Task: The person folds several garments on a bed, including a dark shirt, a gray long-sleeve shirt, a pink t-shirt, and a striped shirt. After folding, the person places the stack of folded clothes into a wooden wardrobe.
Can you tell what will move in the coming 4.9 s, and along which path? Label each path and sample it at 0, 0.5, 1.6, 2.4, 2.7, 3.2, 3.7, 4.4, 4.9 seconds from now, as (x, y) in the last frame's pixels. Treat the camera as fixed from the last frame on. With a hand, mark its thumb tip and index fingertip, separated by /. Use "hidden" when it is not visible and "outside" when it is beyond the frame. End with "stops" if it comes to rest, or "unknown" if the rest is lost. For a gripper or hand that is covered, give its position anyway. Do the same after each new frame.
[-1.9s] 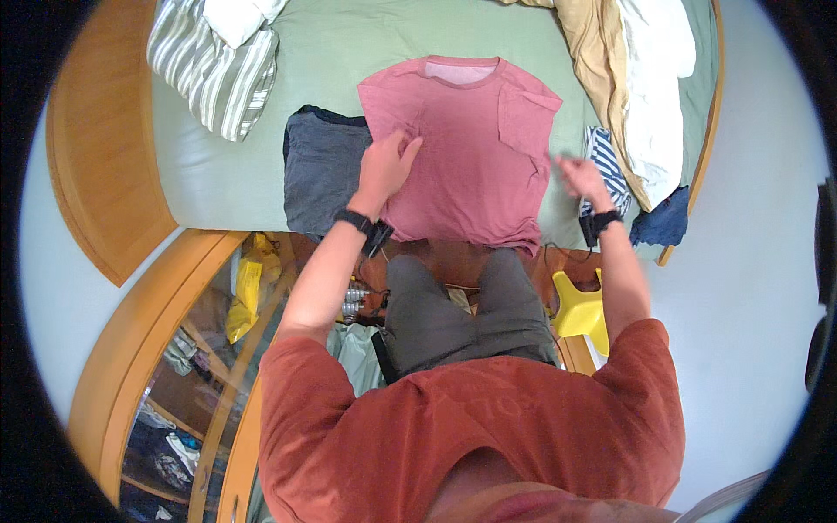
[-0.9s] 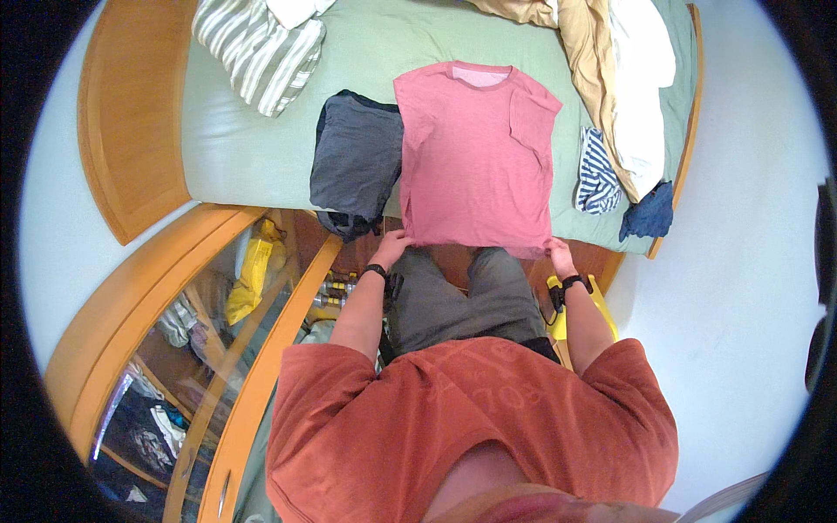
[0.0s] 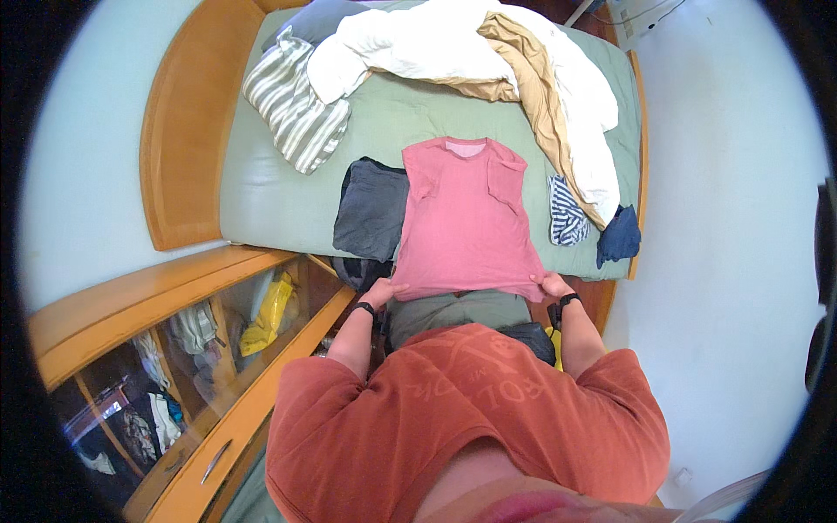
pink t-shirt: (466, 222) (464, 213) (456, 195) (470, 190) (455, 168) (423, 195) (401, 207) (366, 211) (366, 211)
left hand: (407, 286)/(406, 285) (394, 252)/(396, 251) (414, 169)/(408, 173) (477, 224)/(486, 195) (439, 225)/(438, 210) (376, 240)/(403, 238) (356, 248)/(368, 233) (351, 281)/(340, 269) (353, 297)/(350, 289)
right hand: (529, 277)/(531, 280) (538, 264)/(538, 268) (503, 175)/(502, 180) (466, 191)/(460, 195) (480, 169)/(463, 170) (442, 177)/(409, 183) (415, 182)/(387, 186) (418, 208)/(423, 211) (537, 256)/(535, 262)

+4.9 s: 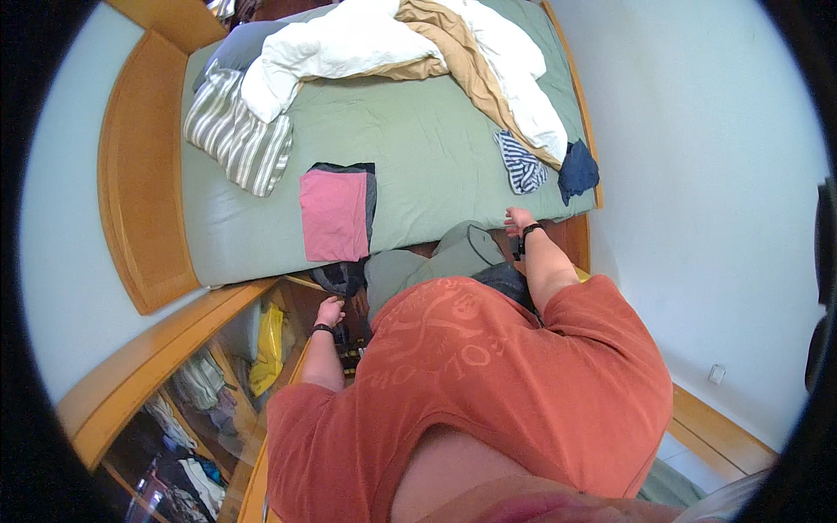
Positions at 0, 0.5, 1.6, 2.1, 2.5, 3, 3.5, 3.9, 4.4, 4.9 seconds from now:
blue and white striped garment: (521, 163) (521, 163) (521, 162) (515, 163) (478, 144) (428, 169) (445, 171) (452, 159) (460, 162) (511, 173)
left hand: (343, 301)/(338, 295) (380, 292)/(374, 288) (395, 295)/(386, 291) (399, 337)/(393, 334) (412, 237)/(400, 230) (442, 182)/(435, 166) (457, 185)/(440, 188) (396, 171)/(402, 191) (413, 164)/(418, 158) (464, 201)/(455, 197)
right hand: (505, 209)/(504, 215) (514, 197)/(517, 202) (509, 194)/(512, 193) (509, 184)/(508, 189) (497, 146)/(496, 143) (465, 179)/(451, 176) (455, 182)/(453, 189) (495, 115)/(482, 123) (509, 128)/(498, 138) (527, 135)/(511, 115)

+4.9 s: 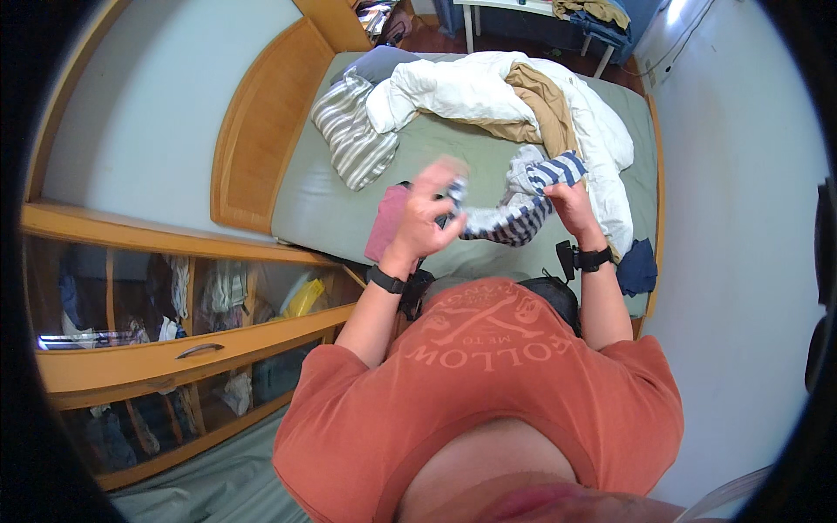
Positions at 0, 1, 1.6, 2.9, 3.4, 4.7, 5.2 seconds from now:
blue and white striped garment: (517, 209) (545, 209) (540, 231) (452, 243) (431, 226) (497, 211) (510, 177)
left hand: (463, 213)/(457, 208) (474, 235)/(461, 216) (498, 244)/(496, 230) (438, 214)/(424, 212) (395, 205)/(373, 202) (429, 192)/(424, 182) (440, 178)/(447, 165)
right hand: (549, 186)/(541, 167) (607, 219)/(568, 170) (585, 214)/(567, 200) (468, 224)/(464, 204) (498, 233)/(502, 222) (563, 185)/(565, 183) (575, 193)/(570, 176)

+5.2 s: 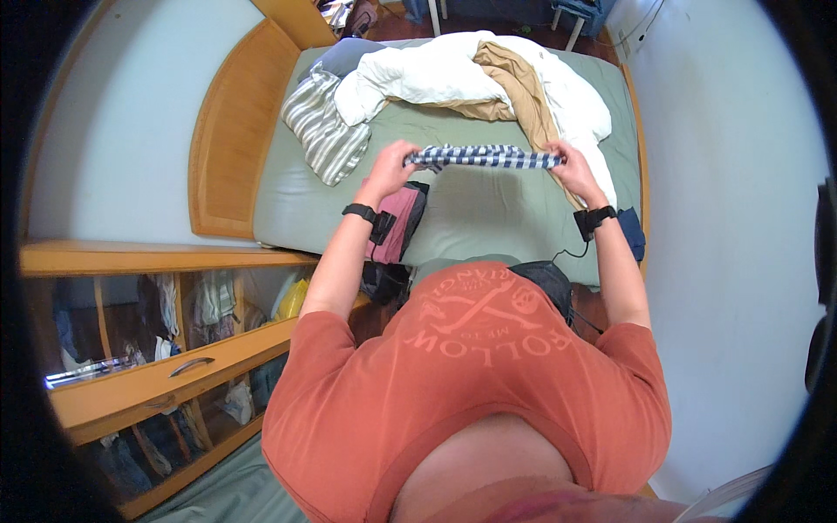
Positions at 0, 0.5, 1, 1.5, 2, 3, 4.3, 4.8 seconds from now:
blue and white striped garment: (484, 158) (475, 238) (469, 208) (487, 202) (497, 159) (500, 168) (474, 244) (477, 245)
left hand: (413, 165)/(419, 152) (433, 274)/(439, 273) (423, 220)/(420, 213) (416, 186)/(413, 180) (412, 150)/(408, 144) (421, 141)/(416, 134) (436, 234)/(433, 231) (456, 242)/(451, 244)
right hand: (553, 168)/(546, 152) (521, 275)/(516, 274) (534, 232)/(527, 226) (553, 189)/(551, 182) (583, 151)/(579, 144) (579, 157)/(576, 151) (517, 246)/(518, 246) (501, 254)/(503, 251)

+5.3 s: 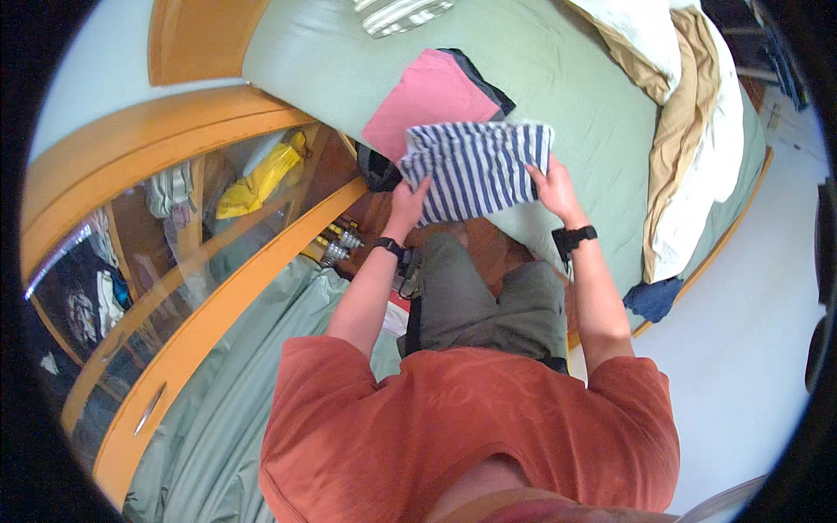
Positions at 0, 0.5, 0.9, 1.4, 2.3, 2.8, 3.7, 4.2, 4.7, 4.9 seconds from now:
pink t-shirt: (425, 98) (425, 98) (420, 75) (497, 170) (484, 351) (467, 362) (461, 370) (478, 340) (539, 298) (535, 259)
blue and white striped garment: (476, 170) (442, 119) (446, 124) (476, 202) (398, 280) (381, 301) (420, 308) (440, 289) (534, 245) (526, 243)
folded dark gray shirts: (487, 89) (487, 89) hidden hidden (499, 413) (476, 406) (465, 400) (477, 363) (543, 314) (544, 275)
left hand: (427, 179)/(423, 175) (400, 154)/(401, 156) (418, 140)/(423, 139) (435, 230)/(428, 202) (355, 402)/(361, 373) (331, 416)/(319, 386) (340, 362)/(337, 331) (373, 337)/(370, 314) (406, 317)/(398, 288) (367, 308)/(362, 286)
right hand: (530, 166)/(533, 152) (464, 84)/(501, 68) (461, 107)/(477, 108) (506, 231)/(504, 210) (487, 346)/(435, 334) (487, 341)/(462, 283) (483, 385)/(483, 331) (467, 366)/(484, 335) (566, 319)/(591, 304) (570, 320)/(575, 319)

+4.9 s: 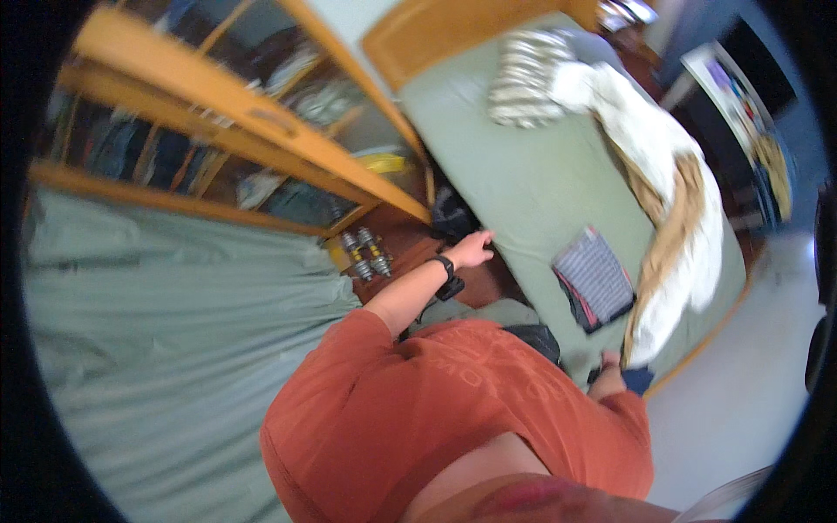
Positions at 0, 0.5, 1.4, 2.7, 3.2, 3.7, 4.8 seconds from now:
cream folded cloth: (259, 187) (259, 187) (259, 187) (201, 184) (201, 161) (204, 130) (435, 206)
left hand: (491, 255)/(494, 236) (343, 315)/(344, 317) (336, 357)/(341, 357) (368, 345)/(370, 343) (371, 342)/(375, 340) (325, 334)/(326, 333) (401, 211)/(405, 185)
right hand: (599, 358)/(602, 359) (505, 235)/(504, 232) (298, 104)/(297, 108) (266, 125)/(266, 128) (272, 101)/(271, 102) (290, 106)/(289, 100) (484, 245)/(473, 231)

